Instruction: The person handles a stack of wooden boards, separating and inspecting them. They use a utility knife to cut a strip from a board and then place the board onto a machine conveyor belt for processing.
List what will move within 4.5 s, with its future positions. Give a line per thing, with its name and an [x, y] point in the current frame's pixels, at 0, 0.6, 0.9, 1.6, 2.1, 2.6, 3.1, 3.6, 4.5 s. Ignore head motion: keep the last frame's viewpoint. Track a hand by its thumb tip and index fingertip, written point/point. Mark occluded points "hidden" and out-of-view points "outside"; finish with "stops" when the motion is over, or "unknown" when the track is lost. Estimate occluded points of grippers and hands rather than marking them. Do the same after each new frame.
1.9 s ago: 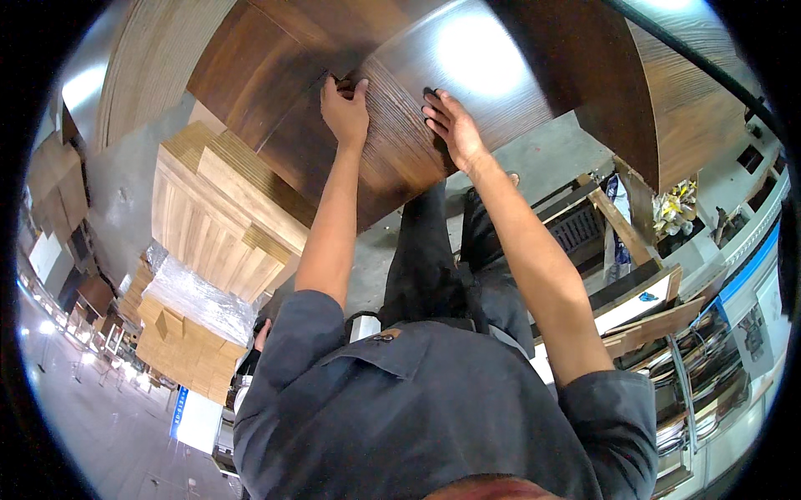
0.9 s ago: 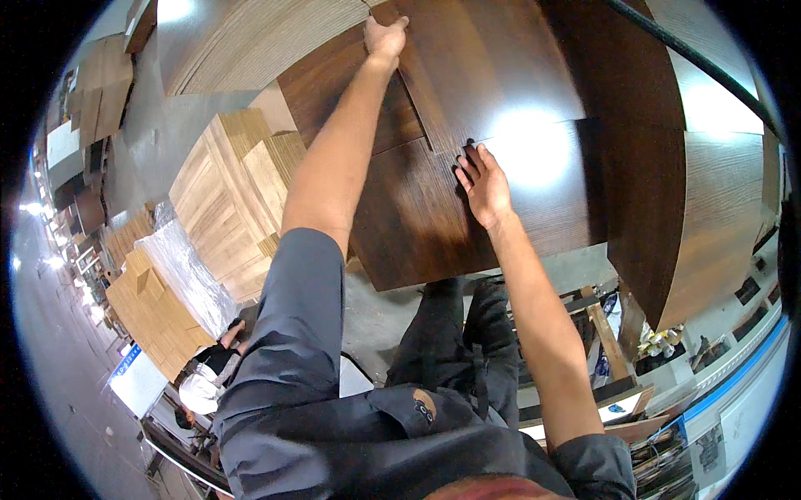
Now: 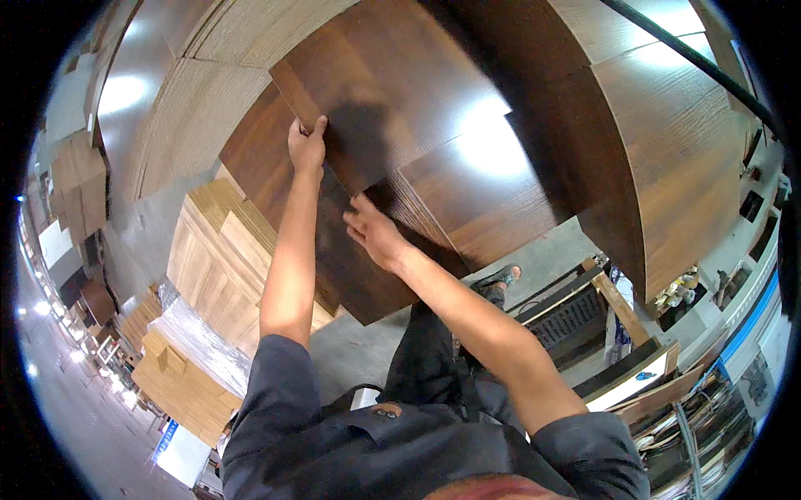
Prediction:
dark brown wooden panel: [388, 94] [405, 97] [419, 105] [421, 195] [406, 185] [418, 172] [376, 159] hidden hidden
dark brown wooden panels: [376, 269] [376, 269] [376, 269] [376, 269] [376, 269] [376, 269] [376, 269] [376, 269] [383, 293]
left hand: [322, 117]/[309, 114] [389, 3]/[367, 1] [393, 3]/outside [335, 174]/[313, 170] [306, 202]/[300, 208] [323, 149]/[327, 147] [324, 117]/[331, 121] [304, 213]/[289, 209] [335, 287]/[333, 295]
right hand: [353, 209]/[351, 197] [477, 173]/[503, 164] [487, 152]/[520, 139] [450, 255]/[477, 237] [432, 245]/[452, 238] [433, 179]/[451, 168] [447, 107]/[432, 105] [446, 229]/[449, 221] [435, 299]/[433, 287]

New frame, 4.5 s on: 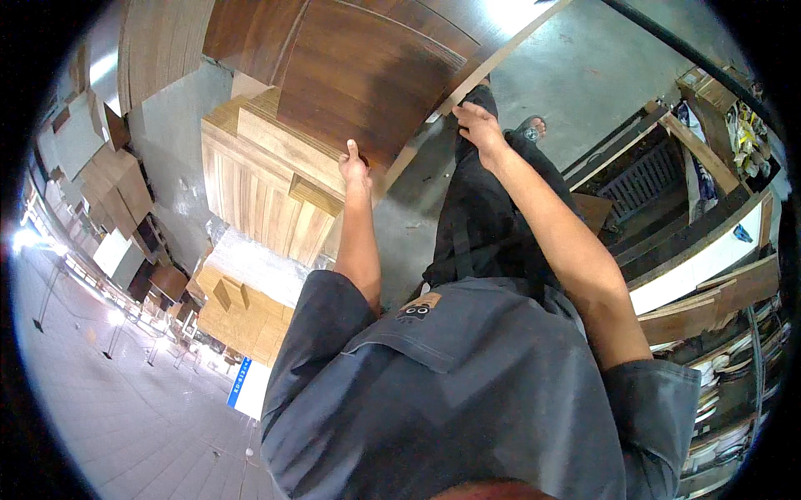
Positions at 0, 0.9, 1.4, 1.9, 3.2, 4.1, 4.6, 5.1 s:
dark brown wooden panels: [369, 87] [372, 112] [365, 73] [365, 51] [381, 69] hidden hidden hidden
stack of brown wooden boards: hidden hidden hidden hidden [674, 307] [658, 288] [650, 275] [684, 297]
left hand: [351, 139]/[353, 151] [311, 97]/[297, 98] [303, 100]/[310, 114] [314, 99]/[319, 107] [512, 112]/[499, 111] [734, 190]/[732, 171] unknown
right hand: [455, 106]/[455, 103] [445, 120]/[454, 116] [442, 89]/[446, 82] [437, 65]/[459, 64] [633, 318]/[622, 332] [631, 309]/[610, 318] [625, 307]/[611, 309] [633, 297]/[615, 304]

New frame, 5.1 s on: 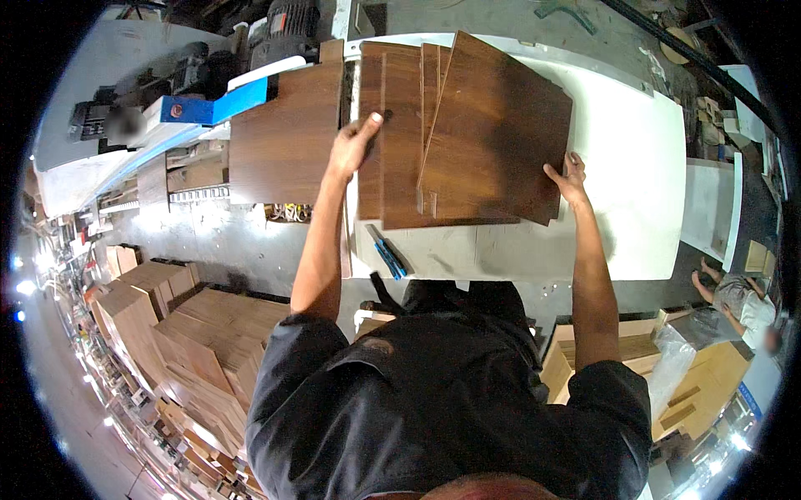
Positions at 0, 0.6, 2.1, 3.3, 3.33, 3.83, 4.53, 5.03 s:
blue utility knife: [388, 254] [388, 254] [388, 254] [388, 254] [388, 254] [388, 254] [386, 237] [471, 342]
stack of brown wooden boards: [476, 135] [621, 154] [539, 292] [569, 301] [569, 302] [561, 293] [571, 294] [573, 297]
left hand: [378, 118]/[363, 128] [625, 239]/[602, 175] [505, 307]/[488, 257] [501, 348]/[458, 271] [502, 345]/[458, 270] [492, 324]/[472, 261] [393, 244]/[371, 241] [460, 351]/[444, 323]
right hand: [541, 167]/[564, 150] [628, 143]/[615, 126] [598, 311]/[605, 272] [620, 310]/[659, 269] [621, 309]/[659, 269] [566, 336]/[618, 283] [503, 304]/[519, 271] [499, 308]/[514, 271]

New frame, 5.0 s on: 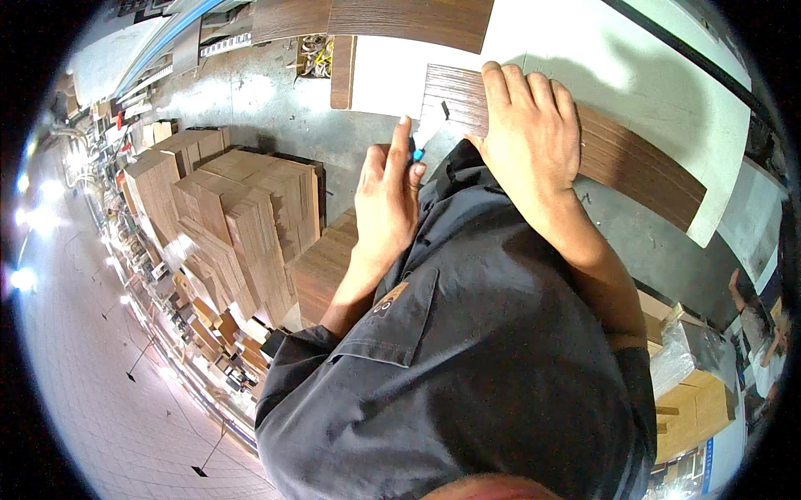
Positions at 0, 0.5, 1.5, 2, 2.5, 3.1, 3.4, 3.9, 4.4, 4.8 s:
blue utility knife: [423, 140] [418, 141] [414, 132] [416, 125] [422, 112] [417, 110] [417, 102] [382, 45] [390, 53] [396, 60]
left hand: [418, 165]/[401, 119] [413, 158]/[409, 118] [405, 149]/[413, 110] [407, 141]/[416, 102] [410, 130]/[418, 94] [409, 127]/[412, 89] [408, 121]/[413, 83] [387, 61]/[384, 33] [405, 77]/[445, 53] [386, 97]/[432, 74]

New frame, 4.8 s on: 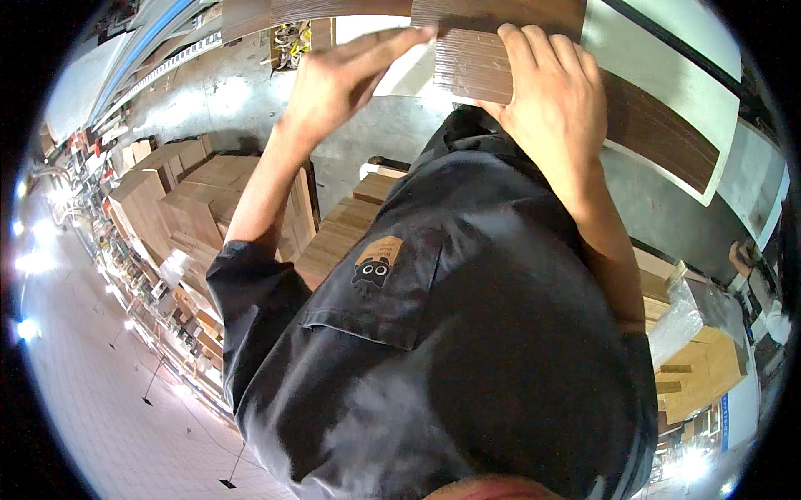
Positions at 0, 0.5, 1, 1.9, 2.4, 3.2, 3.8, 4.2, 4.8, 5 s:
blue utility knife: [389, 36] [401, 44] [381, 45] [355, 47] [362, 42] stops
stack of brown wooden boards: [591, 100] [587, 99] [578, 100] [575, 99] [570, 97] [597, 97] [580, 85] [489, 190] [474, 282] [459, 296]
left hand: [385, 73]/[437, 44] [410, 46]/[427, 12] [393, 88]/[456, 81] [401, 49]/[394, 16] [460, 40]/[467, 29] [413, 54]/[438, 27] [457, 62]/[462, 50] [434, 258]/[441, 231] [450, 301]/[461, 286] [436, 317]/[446, 298]
right hand: [489, 93]/[503, 29] [490, 96]/[505, 31] [493, 95]/[509, 31] [498, 97]/[517, 36] [496, 98]/[518, 37] [661, 173]/[700, 131] [655, 145]/[660, 128] [600, 130]/[585, 106] [483, 247]/[489, 231] [466, 268]/[471, 253]

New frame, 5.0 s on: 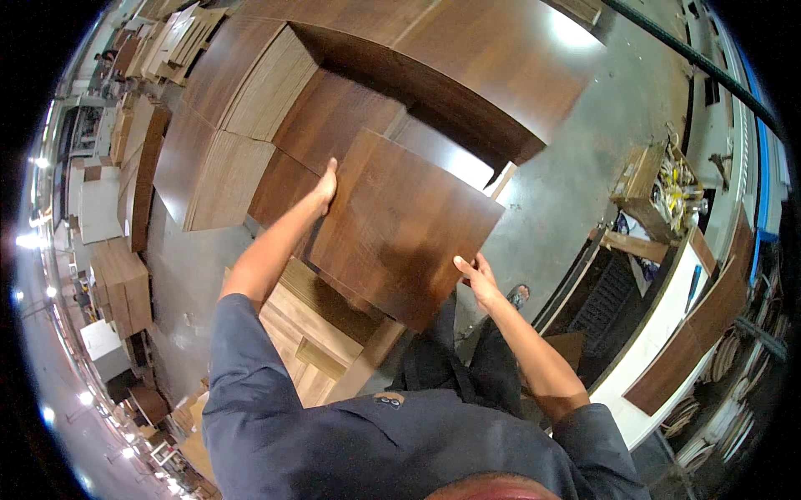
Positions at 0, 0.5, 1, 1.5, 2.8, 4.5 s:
stack of brown wooden boards: [403, 227] [365, 156] [342, 126] [333, 124] [313, 114] hidden
brown laminated board: [738, 250] [738, 250] [738, 250] [738, 250] [738, 250] [708, 237]
left hand: [336, 157]/[355, 176] [296, 167]/[280, 172] [316, 173]/[330, 188] [312, 155]/[319, 172] [377, 200]/[379, 214] [734, 222]/[720, 200]
right hand: [457, 255]/[469, 262] [420, 175]/[437, 185] [393, 139]/[405, 150] [388, 132]/[388, 139] [559, 378]/[565, 379] unknown

